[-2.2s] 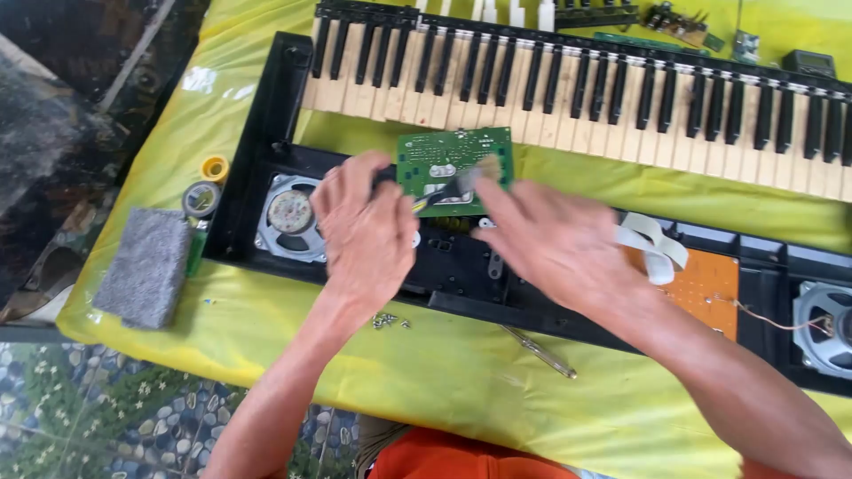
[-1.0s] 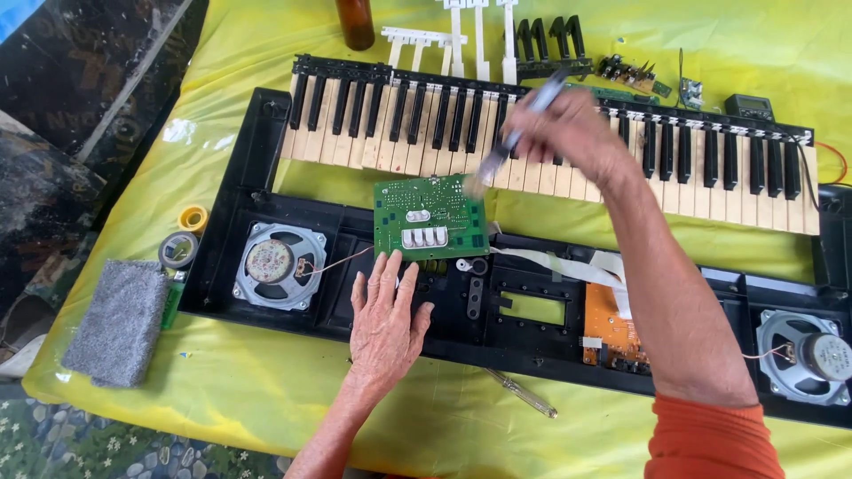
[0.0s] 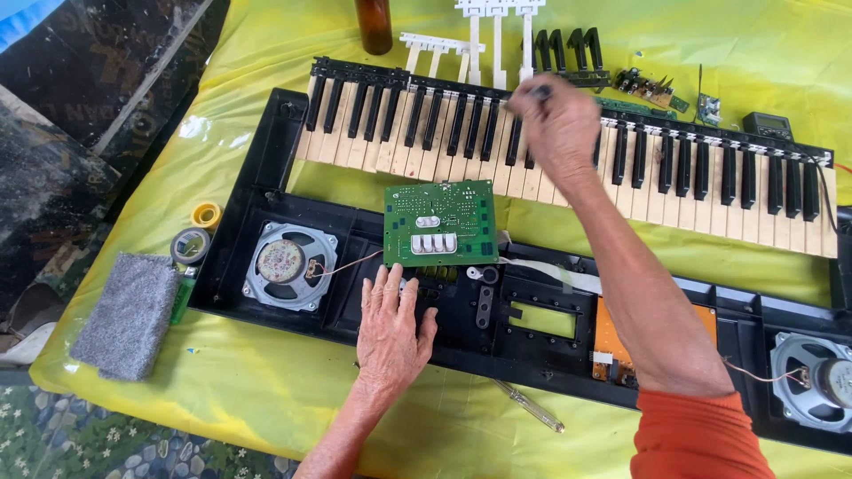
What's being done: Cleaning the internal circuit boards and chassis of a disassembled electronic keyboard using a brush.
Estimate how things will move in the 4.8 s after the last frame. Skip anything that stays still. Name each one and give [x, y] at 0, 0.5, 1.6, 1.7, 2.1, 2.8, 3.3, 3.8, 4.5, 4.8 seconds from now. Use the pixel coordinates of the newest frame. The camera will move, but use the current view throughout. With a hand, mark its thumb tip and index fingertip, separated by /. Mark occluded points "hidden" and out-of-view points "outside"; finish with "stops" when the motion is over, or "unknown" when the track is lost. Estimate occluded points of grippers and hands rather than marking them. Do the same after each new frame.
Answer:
small paintbrush with grey and black handle: [531, 101] [487, 162] [500, 120] [471, 168] [463, 149] [503, 123] [514, 150] [536, 133] [474, 183] [476, 207]
right hand: [506, 93]/[510, 98] [475, 153]/[479, 156] [487, 114]/[491, 120] [458, 167]/[461, 164] [453, 149]/[457, 149] [503, 125]/[517, 131] [513, 147]/[515, 153] [522, 133]/[529, 142] [462, 181]/[468, 177] [461, 215]/[465, 210]

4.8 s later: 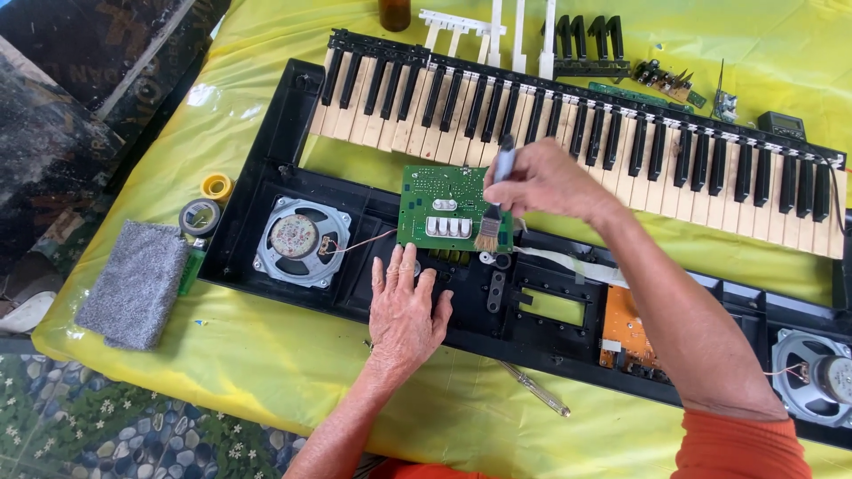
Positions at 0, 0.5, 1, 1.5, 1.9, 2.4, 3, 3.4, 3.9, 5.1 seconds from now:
small paintbrush with grey and black handle: [498, 190] [506, 144] [454, 182] [455, 161] [505, 187] [539, 188] [583, 240] [570, 265] [566, 269] [587, 276]
white four-button rubber pad: [449, 228] [449, 228] [449, 228] [449, 228] [449, 228] [456, 222] [462, 234] [453, 235] [420, 213] [454, 221]
left hand: [447, 292]/[430, 272] [446, 293]/[430, 272] [446, 293]/[431, 273] [446, 293]/[431, 273] [432, 285]/[421, 258] [449, 246]/[434, 229] [433, 235]/[436, 238] [431, 238]/[436, 241] [395, 219]/[406, 222] [438, 225]/[435, 213]
right hand: [482, 198]/[486, 193] [501, 141]/[513, 149] [442, 187]/[443, 184] [441, 168]/[444, 164] [492, 192]/[507, 192] [531, 188]/[535, 190] [575, 236]/[572, 236] [561, 263]/[558, 261] [558, 268]/[555, 264] [579, 274]/[574, 271]

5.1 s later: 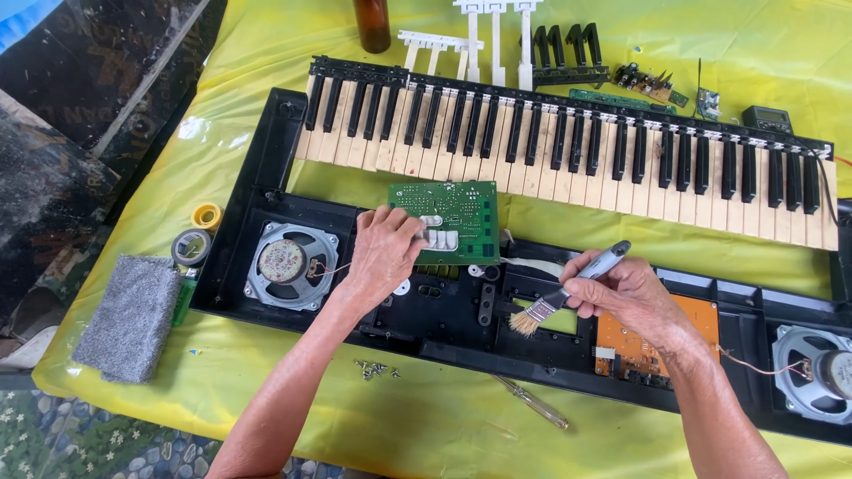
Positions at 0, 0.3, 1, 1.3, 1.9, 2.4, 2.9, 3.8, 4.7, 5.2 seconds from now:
small paintbrush with grey and black handle: [571, 287] [567, 287] [547, 255] [499, 191] [388, 173] [391, 197] [450, 222] [399, 167] [450, 132] [469, 155]
white four-button rubber pad: [437, 239] [437, 242] [435, 242] [435, 241] [352, 247] [349, 261] [344, 260] [348, 256] [360, 256] [352, 260]
left hand: [424, 243]/[420, 232] [425, 246]/[421, 235] [419, 252]/[415, 235] [419, 249]/[415, 232] [342, 256]/[337, 243] [338, 271]/[332, 256] [344, 264]/[338, 252] stops
right hand: [563, 286]/[559, 282] [561, 287]/[557, 283] [541, 258]/[539, 251] [492, 189]/[494, 193] [376, 180]/[380, 176] [381, 206]/[384, 200] [438, 228]/[443, 225] [387, 164]/[396, 167] [443, 132]/[456, 131] [457, 153]/[463, 156]

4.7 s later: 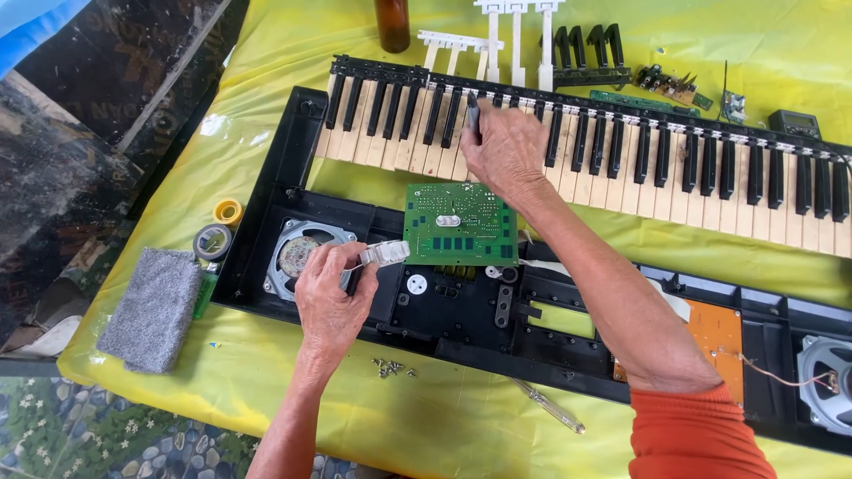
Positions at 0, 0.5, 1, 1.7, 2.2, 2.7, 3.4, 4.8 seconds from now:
small paintbrush with grey and black handle: [473, 130] [491, 154] [523, 141] [595, 142] [431, 148] [413, 144] [550, 141] [516, 144]
white four-button rubber pad: [385, 253] [376, 256] [391, 257] [399, 257] [373, 264] [371, 266] [388, 261] [386, 266]
left hand: [369, 261]/[366, 246] [369, 262]/[365, 247] [376, 265]/[372, 249] [385, 264]/[380, 249] [364, 271]/[359, 256] [359, 273]/[352, 258] [374, 268]/[371, 253] [374, 273]/[371, 259]
right hand: [466, 131]/[479, 130] [479, 152]/[485, 155] [518, 134]/[523, 137] [594, 137]/[601, 156] [441, 171]/[445, 156] [408, 144]/[409, 148] [542, 146]/[557, 143] [513, 155]/[527, 164]

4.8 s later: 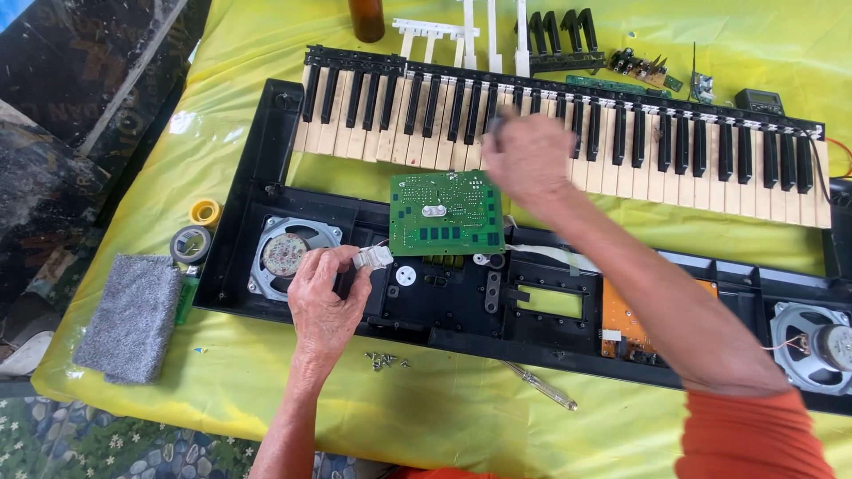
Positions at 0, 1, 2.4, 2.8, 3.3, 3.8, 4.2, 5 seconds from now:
small paintbrush with grey and black handle: [497, 129] [571, 135] [452, 152] [400, 168] [590, 159] [374, 167] [530, 142] [397, 142]
white four-button rubber pad: [373, 257] [362, 260] [360, 264] [352, 268] [364, 262] [351, 268] [360, 261] [346, 267]
left hand: [361, 265]/[356, 250] [352, 267]/[346, 253] [349, 273]/[344, 259] [338, 279]/[332, 265] [356, 270]/[350, 255] [340, 277]/[332, 265] [347, 270]/[340, 257] [338, 275]/[328, 263]
right hand: [494, 140]/[508, 149] [570, 141]/[582, 157] [442, 164]/[449, 154] [390, 169]/[391, 173] [587, 148]/[591, 169] [361, 166]/[368, 173] [524, 135]/[525, 145] [393, 142]/[396, 152]

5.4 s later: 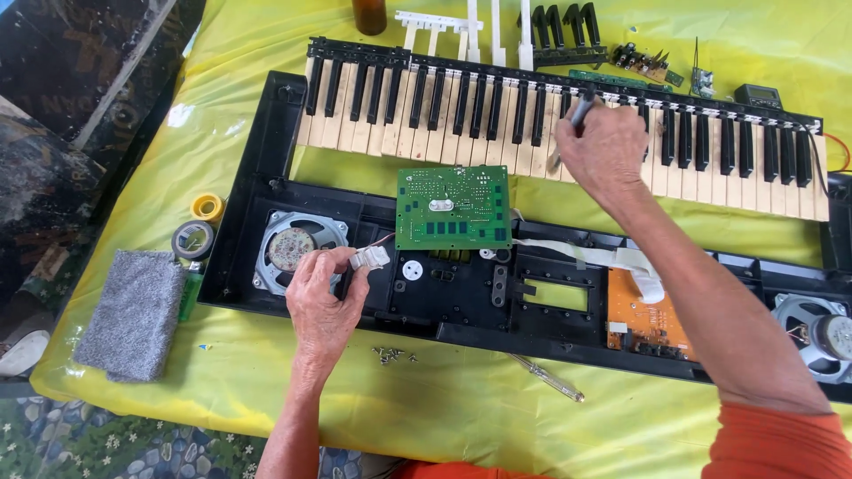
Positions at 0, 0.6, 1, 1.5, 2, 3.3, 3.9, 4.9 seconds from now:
small paintbrush with grey and black handle: [572, 126] [382, 140] [510, 138] [434, 123] [475, 141] [552, 128] [380, 138] [375, 164]
white four-button rubber pad: [370, 258] [359, 268] [363, 263] [363, 266] [353, 266] [365, 263] [360, 268] [359, 269]
left hand: [360, 266]/[354, 253] [348, 276]/[341, 264] [351, 271]/[345, 259] [353, 273]/[346, 261] [345, 274]/[337, 262] [356, 271]/[348, 259] [351, 276]/[343, 264] [351, 276]/[343, 262]
right hand: [572, 121]/[582, 138] [374, 140]/[379, 145] [516, 135]/[514, 142] [433, 147]/[437, 134] [473, 131]/[473, 135] [559, 130]/[568, 138] [369, 135]/[374, 141] [364, 163]/[371, 169]

